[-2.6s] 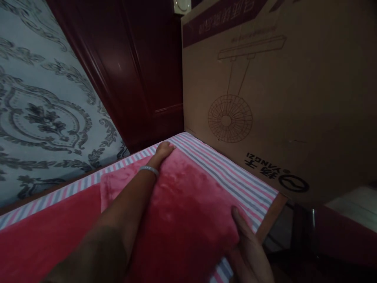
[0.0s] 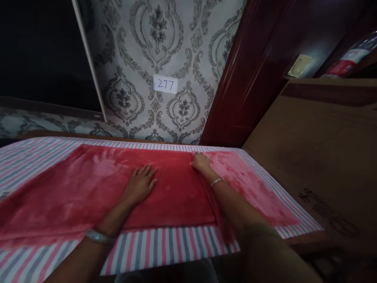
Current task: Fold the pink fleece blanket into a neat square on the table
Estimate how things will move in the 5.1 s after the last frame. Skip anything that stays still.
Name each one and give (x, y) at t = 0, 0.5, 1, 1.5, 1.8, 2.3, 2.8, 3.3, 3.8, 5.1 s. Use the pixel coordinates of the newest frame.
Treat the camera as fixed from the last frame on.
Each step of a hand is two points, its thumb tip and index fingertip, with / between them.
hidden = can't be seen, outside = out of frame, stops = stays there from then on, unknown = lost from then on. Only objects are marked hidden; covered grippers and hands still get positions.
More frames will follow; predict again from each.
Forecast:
pink fleece blanket: (159, 189) (159, 185) (159, 188) (157, 191) (152, 190) (147, 189) (155, 188) (167, 187) (165, 190) (174, 187)
left hand: (155, 180)/(156, 170) (158, 178)/(159, 169) (161, 178)/(162, 174) (226, 219)/(224, 227) (227, 223)/(226, 226) (226, 224)/(226, 224) (229, 226)/(227, 226) (230, 225)/(224, 221) (235, 223)/(227, 219) (231, 213)/(223, 218)
right hand: (191, 162)/(195, 157) (200, 158)/(201, 155) (224, 208)/(216, 188) (229, 198)/(222, 187) (220, 189)/(215, 186) (202, 157)/(203, 158) (198, 148)/(197, 148) (205, 161)/(205, 162) (236, 217)/(223, 210) (273, 209)/(267, 191)

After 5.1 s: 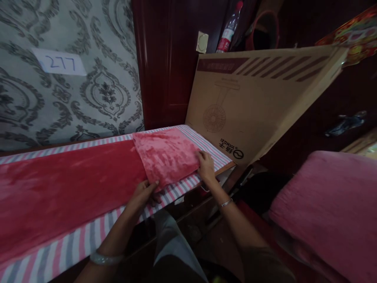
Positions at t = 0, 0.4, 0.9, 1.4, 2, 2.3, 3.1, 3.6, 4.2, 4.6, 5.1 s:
pink fleece blanket: (103, 181) (103, 181) (105, 179) (105, 176) (102, 176) (108, 175) (145, 165) (159, 163) (166, 162) (165, 162) (155, 161)
left hand: (162, 180)/(159, 186) (162, 182)/(159, 187) (162, 181)/(158, 188) (160, 179)/(158, 186) (162, 180)/(158, 187) (161, 180)/(157, 186) (172, 128)/(172, 131) (180, 130)/(177, 132) (176, 123)/(173, 124) (178, 126)/(176, 128) (170, 129)/(167, 131)
right hand: (199, 164)/(194, 152) (208, 161)/(202, 157) (212, 163)/(209, 159) (205, 167)/(203, 164) (204, 163)/(204, 160) (206, 163)/(204, 160) (206, 164)/(204, 164) (205, 164)/(204, 165) (209, 165)/(207, 164) (209, 164)/(207, 162) (208, 162)/(209, 153)

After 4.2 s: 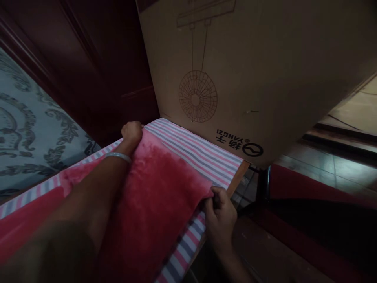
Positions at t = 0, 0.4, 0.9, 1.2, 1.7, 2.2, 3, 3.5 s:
pink fleece blanket: (133, 212) (133, 211) (110, 221) (94, 234) (53, 280) (52, 282) outside outside
left hand: (141, 126)/(138, 128) (147, 128)/(146, 131) (134, 140)/(132, 143) (113, 153)/(112, 159) (83, 168)/(84, 171) (89, 167)/(88, 170) (124, 214)/(127, 190) unknown
right hand: (210, 196)/(206, 193) (208, 195)/(204, 188) (206, 188)/(204, 169) (209, 187)/(202, 176) (207, 192)/(204, 178) (207, 191)/(205, 180) (211, 191)/(207, 178) (211, 192)/(209, 177)

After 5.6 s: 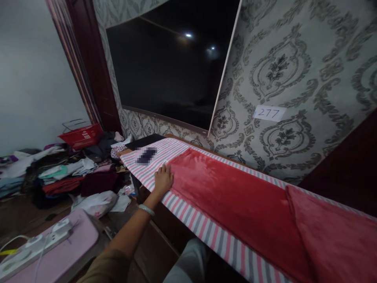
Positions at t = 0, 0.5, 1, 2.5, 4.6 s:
pink fleece blanket: (259, 208) (258, 208) hidden (293, 223) (280, 219)
left hand: (172, 173)/(169, 165) (165, 171)/(161, 166) unknown

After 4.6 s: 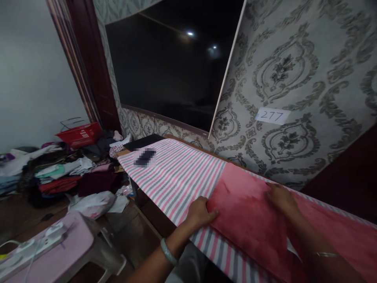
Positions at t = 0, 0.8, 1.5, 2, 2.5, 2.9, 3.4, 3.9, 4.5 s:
pink fleece blanket: (283, 228) (259, 208) (244, 198) (243, 208) (248, 212) (249, 214) (252, 214) (260, 214) (264, 216)
left hand: (218, 211)/(209, 206) (217, 214)/(212, 209) (191, 182)/(190, 183) (187, 183)/(183, 179) (195, 188)/(192, 180) (227, 223)/(227, 210) (238, 231)/(241, 229) (247, 220)/(252, 207) (279, 199)/(272, 192)
right hand: (265, 192)/(262, 185) (228, 167)/(229, 172) (225, 144)/(225, 149) (213, 158)/(211, 156) unknown

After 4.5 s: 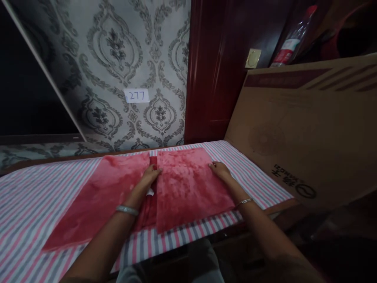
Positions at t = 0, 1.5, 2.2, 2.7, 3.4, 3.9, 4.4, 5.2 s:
pink fleece blanket: (154, 193) (154, 190) (177, 179) (177, 181) (179, 186) (160, 194) stops
left hand: (163, 169)/(160, 167) (177, 151)/(177, 142) (203, 149)/(201, 148) (204, 147)/(199, 145) (207, 146)/(205, 147) (191, 159)/(186, 150) (176, 159)/(177, 155) (142, 226)/(142, 219)
right hand: (209, 164)/(211, 164) (231, 197)/(225, 197) (233, 197)/(219, 194) (231, 199)/(222, 197) (239, 205)/(234, 203) (220, 199)/(219, 185) (220, 200)/(216, 190) (151, 167)/(151, 168)

